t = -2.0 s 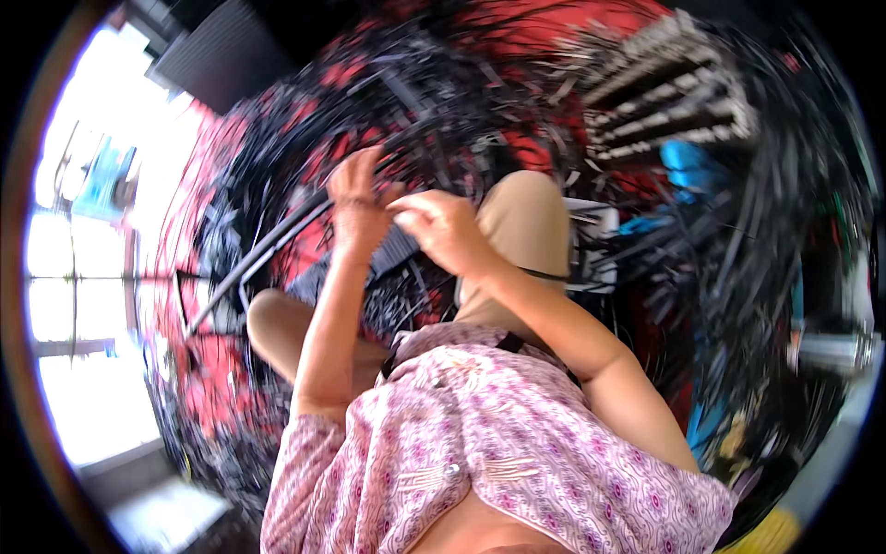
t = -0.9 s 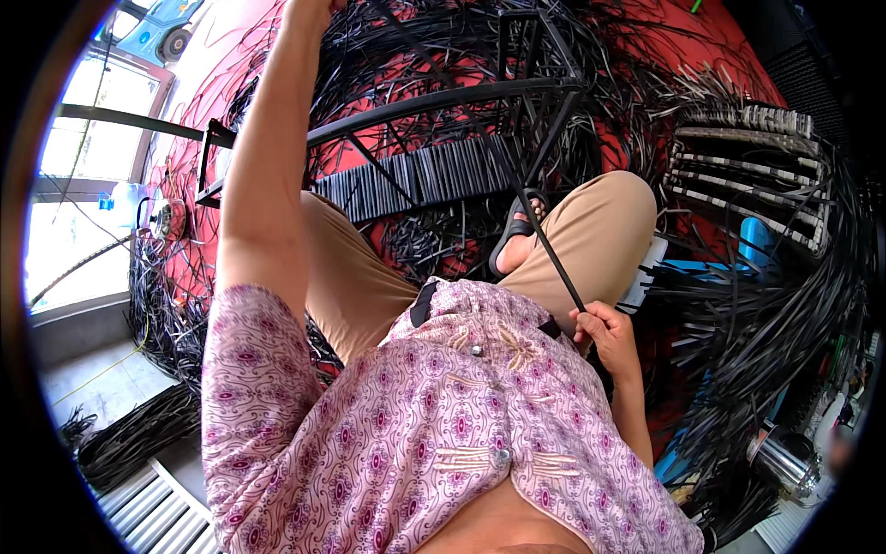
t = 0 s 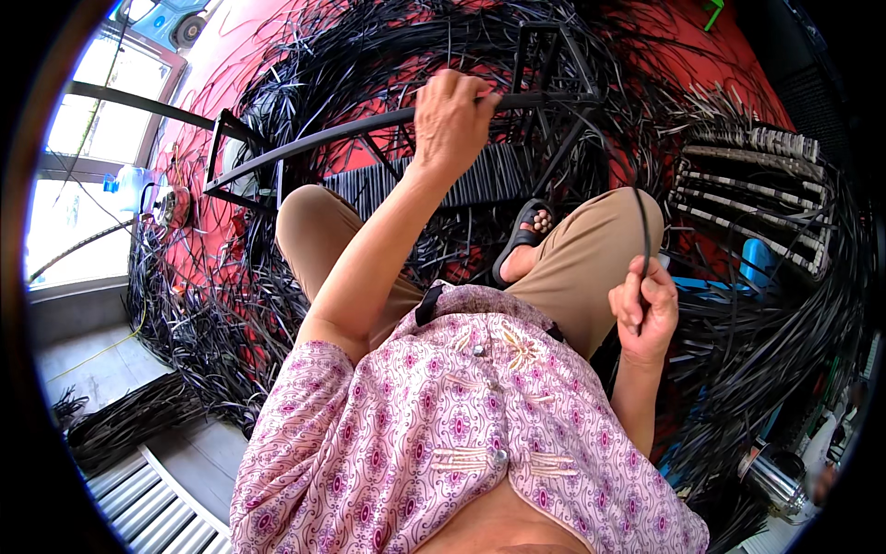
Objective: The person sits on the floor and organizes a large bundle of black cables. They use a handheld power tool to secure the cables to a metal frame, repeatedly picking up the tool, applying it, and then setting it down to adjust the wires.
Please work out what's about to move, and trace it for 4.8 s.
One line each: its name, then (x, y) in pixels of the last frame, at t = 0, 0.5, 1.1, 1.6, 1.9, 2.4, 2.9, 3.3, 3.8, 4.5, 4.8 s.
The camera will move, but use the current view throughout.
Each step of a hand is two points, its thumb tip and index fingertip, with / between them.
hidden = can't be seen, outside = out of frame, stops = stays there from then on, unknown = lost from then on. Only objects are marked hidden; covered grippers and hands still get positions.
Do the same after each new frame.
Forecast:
black metal furniture frame: (401, 145) (412, 142) (387, 152) (387, 144) (391, 142) (407, 133) (417, 124) (413, 118) (410, 118) stops
long black plastic strip: (637, 191) (629, 97) (553, 117) (498, 72) (504, 68) (504, 63) (509, 38) (504, 26) (505, 30) stops
left hand: (495, 96)/(482, 86) (564, 117)/(539, 108) (494, 147)/(483, 128) (490, 120)/(495, 100) (495, 111)/(497, 94) (492, 74)/(495, 72) (502, 48)/(497, 44) (500, 42)/(496, 36) (499, 41)/(497, 36) (502, 46)/(492, 43) (502, 49)/(492, 47)

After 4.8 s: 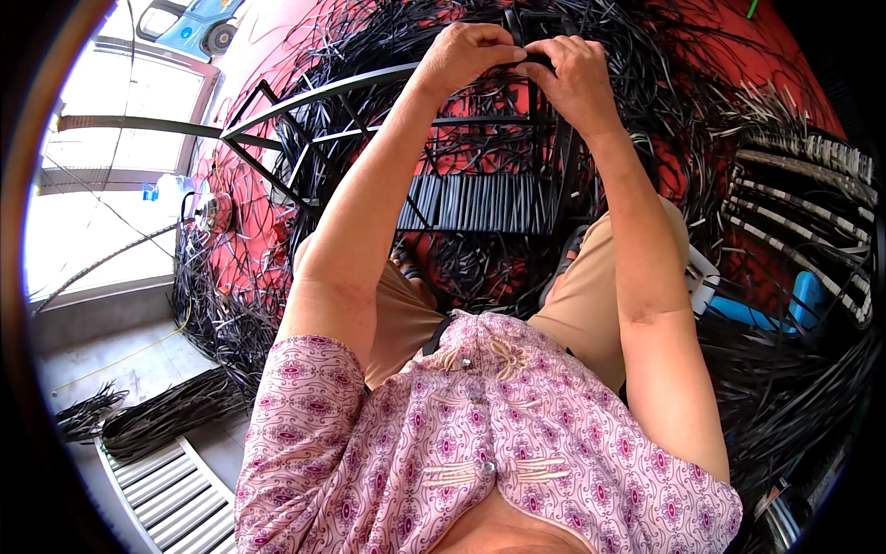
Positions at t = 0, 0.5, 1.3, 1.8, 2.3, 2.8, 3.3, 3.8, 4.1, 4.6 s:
black metal furniture frame: (435, 130) (433, 134) (435, 136) (432, 138) (437, 136) (437, 137) (432, 131) (419, 136) (422, 134) (398, 128)
long black plastic strip: (519, 39) (517, 42) (521, 47) (522, 55) (528, 62) (525, 59) (511, 59) (507, 58) (510, 56) (506, 47)
left hand: (521, 55)/(510, 53) (515, 58)/(508, 56) (516, 60)/(508, 60) (516, 51)/(507, 38) (524, 59)/(517, 59) (518, 53)/(524, 42) (457, 44)/(435, 35) (347, 413)/(340, 417) (319, 266)/(321, 272) (459, 25)/(458, 28)
right hand: (519, 68)/(530, 51) (518, 72)/(531, 55) (518, 77)/(530, 60) (517, 78)/(532, 61) (518, 76)/(533, 60) (518, 76)/(531, 58) (519, 71)/(530, 54) (516, 61)/(524, 46) (517, 58)/(521, 43) (524, 50)/(523, 38)

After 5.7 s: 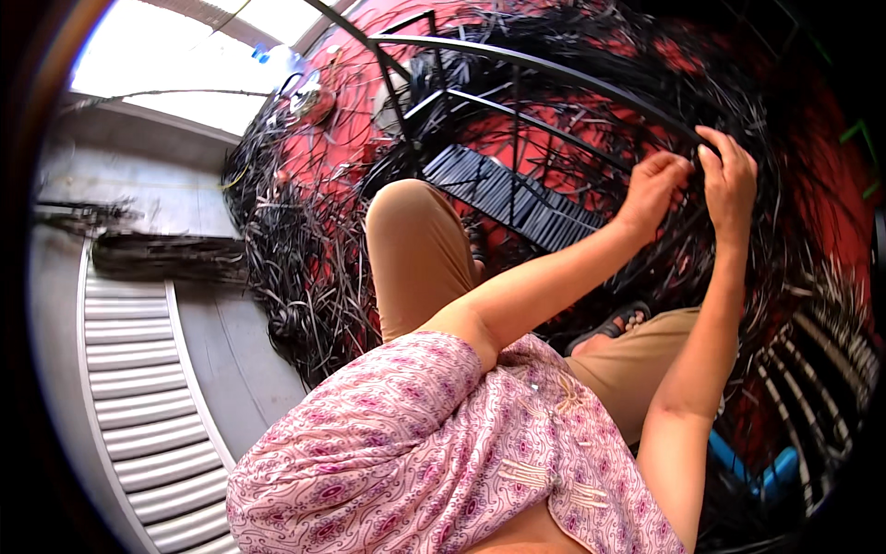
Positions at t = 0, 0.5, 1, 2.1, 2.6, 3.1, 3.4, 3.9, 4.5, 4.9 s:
black metal furniture frame: (533, 127) (519, 125) (516, 125) (514, 125) (515, 124) (514, 124) (515, 124) (522, 126) (544, 135) (544, 136)
left hand: (684, 164)/(690, 172) (678, 157)/(685, 170) (677, 157)/(685, 174) (672, 157)/(680, 174) (666, 158)/(676, 176) (663, 161)/(673, 178) (662, 160)/(671, 179) (661, 163)/(672, 176) (680, 160)/(683, 155) (679, 161)/(682, 153)
right hand: (708, 145)/(703, 129) (711, 143)/(703, 131) (711, 141)/(704, 133) (709, 139)/(703, 134) (709, 139)/(703, 135) (711, 141)/(704, 135) (711, 141)/(703, 136) (712, 144)/(702, 132) (724, 161)/(715, 122) (732, 152)/(719, 122)

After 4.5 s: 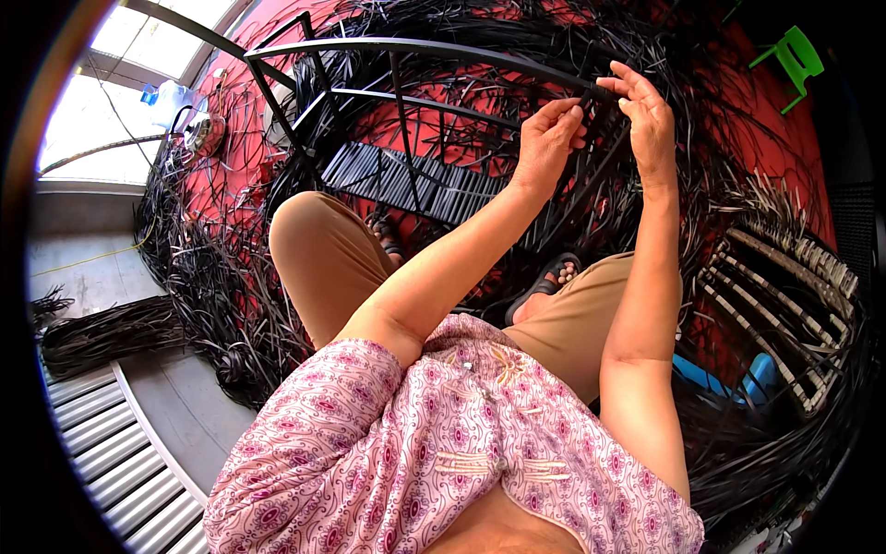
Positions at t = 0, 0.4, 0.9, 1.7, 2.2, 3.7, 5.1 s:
black metal furniture frame: (432, 111) (432, 112) (430, 113) (434, 112) (432, 113) (458, 122) (456, 127)
left hand: (579, 109)/(583, 102) (579, 109)/(582, 101) (580, 110)/(580, 101) (578, 111)/(583, 105) (577, 109)/(583, 108) (576, 95)/(575, 81) (576, 106)/(572, 89)
right hand: (628, 101)/(613, 64) (635, 91)/(618, 64) (654, 75)/(615, 68) (585, 100)/(595, 86) (585, 97)/(595, 89) (577, 107)/(595, 90) (578, 109)/(593, 92)

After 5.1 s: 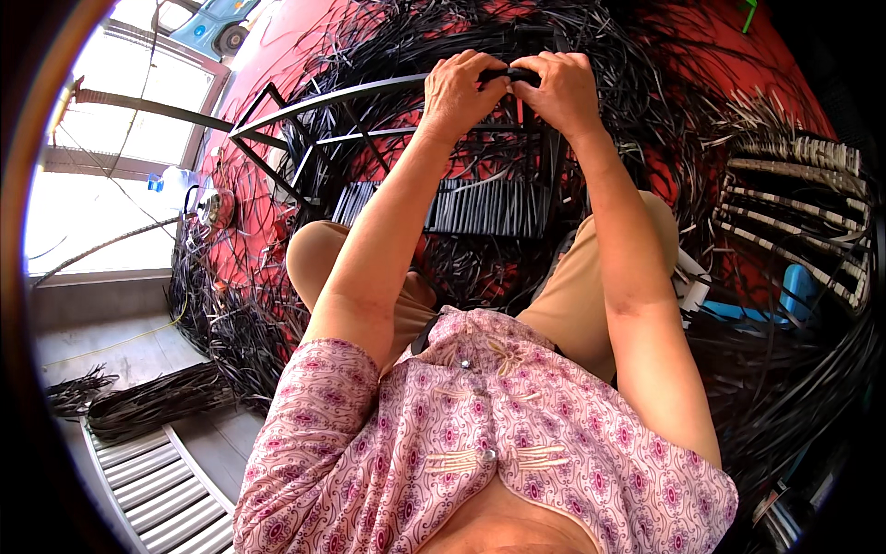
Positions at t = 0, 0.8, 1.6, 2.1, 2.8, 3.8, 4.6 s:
grey and red pneumatic staple gun: hidden hidden (618, 264) (611, 264) (669, 276) (637, 103) (548, 130)
black metal furniture frame: (413, 134) (406, 136) (451, 134) (452, 127) (436, 128) (414, 131) (405, 129)
long black plastic strip: (508, 73) (507, 72) (499, 61) (498, 60) (507, 64) (521, 61) (515, 61)
left hand: (507, 82)/(500, 69) (504, 78)/(500, 67) (486, 65)/(487, 54) (483, 64)/(483, 53) (500, 64)/(496, 52) (510, 63)/(505, 53) (508, 66)/(505, 56)
right hand: (510, 84)/(519, 64) (510, 85)/(519, 63) (638, 255)/(638, 253) (586, 277)/(598, 279) (658, 285)/(661, 284) (605, 147)/(618, 143) (526, 170)/(535, 172)

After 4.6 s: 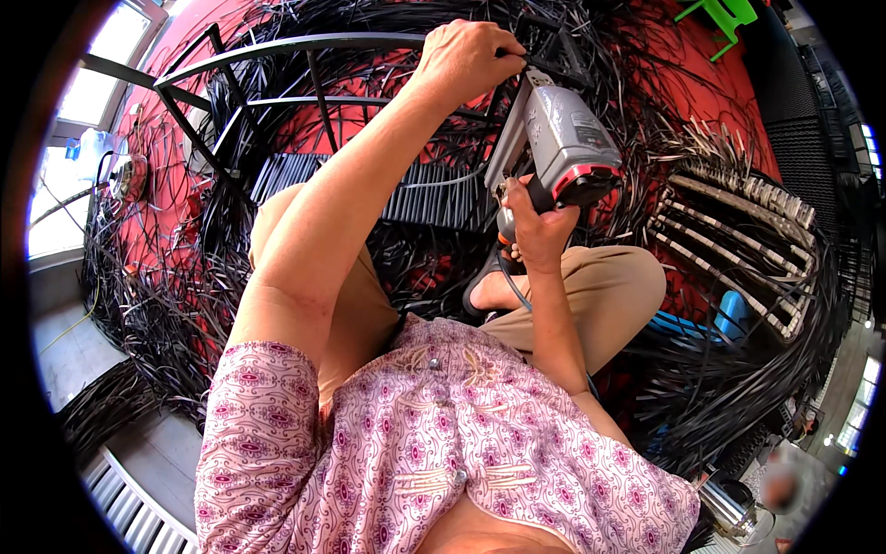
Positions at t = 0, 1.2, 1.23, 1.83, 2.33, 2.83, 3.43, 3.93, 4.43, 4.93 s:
grey and red pneumatic staple gun: (554, 150) (549, 148) (549, 148) (551, 147) (551, 145) (551, 145) (631, 164) (676, 180) (566, 205) hidden
black metal furniture frame: (371, 108) (369, 107) (369, 108) (367, 108) (367, 109) (367, 112) (367, 112) (378, 115) (389, 108) (388, 109)
long black plastic strip: (527, 60) (527, 60) (527, 60) (528, 60) (528, 59) (521, 44) (518, 45) (529, 65) (528, 80) (535, 71)
left hand: (520, 63)/(515, 49) (522, 61)/(518, 52) (522, 61)/(518, 52) (522, 63)/(516, 53) (519, 62)/(516, 51) (509, 46)/(513, 32) (515, 41)/(515, 28) (531, 70)/(519, 49) (527, 94)/(521, 68) (523, 92)/(520, 65)
right hand: (511, 181)/(521, 185) (506, 185)/(525, 170) (506, 185)/(526, 169) (513, 182)/(522, 185) (520, 186)/(535, 184) (530, 189)/(546, 173) (605, 189)/(620, 183) (678, 203)/(687, 167) (560, 220)/(571, 216) (542, 50)/(540, 56)

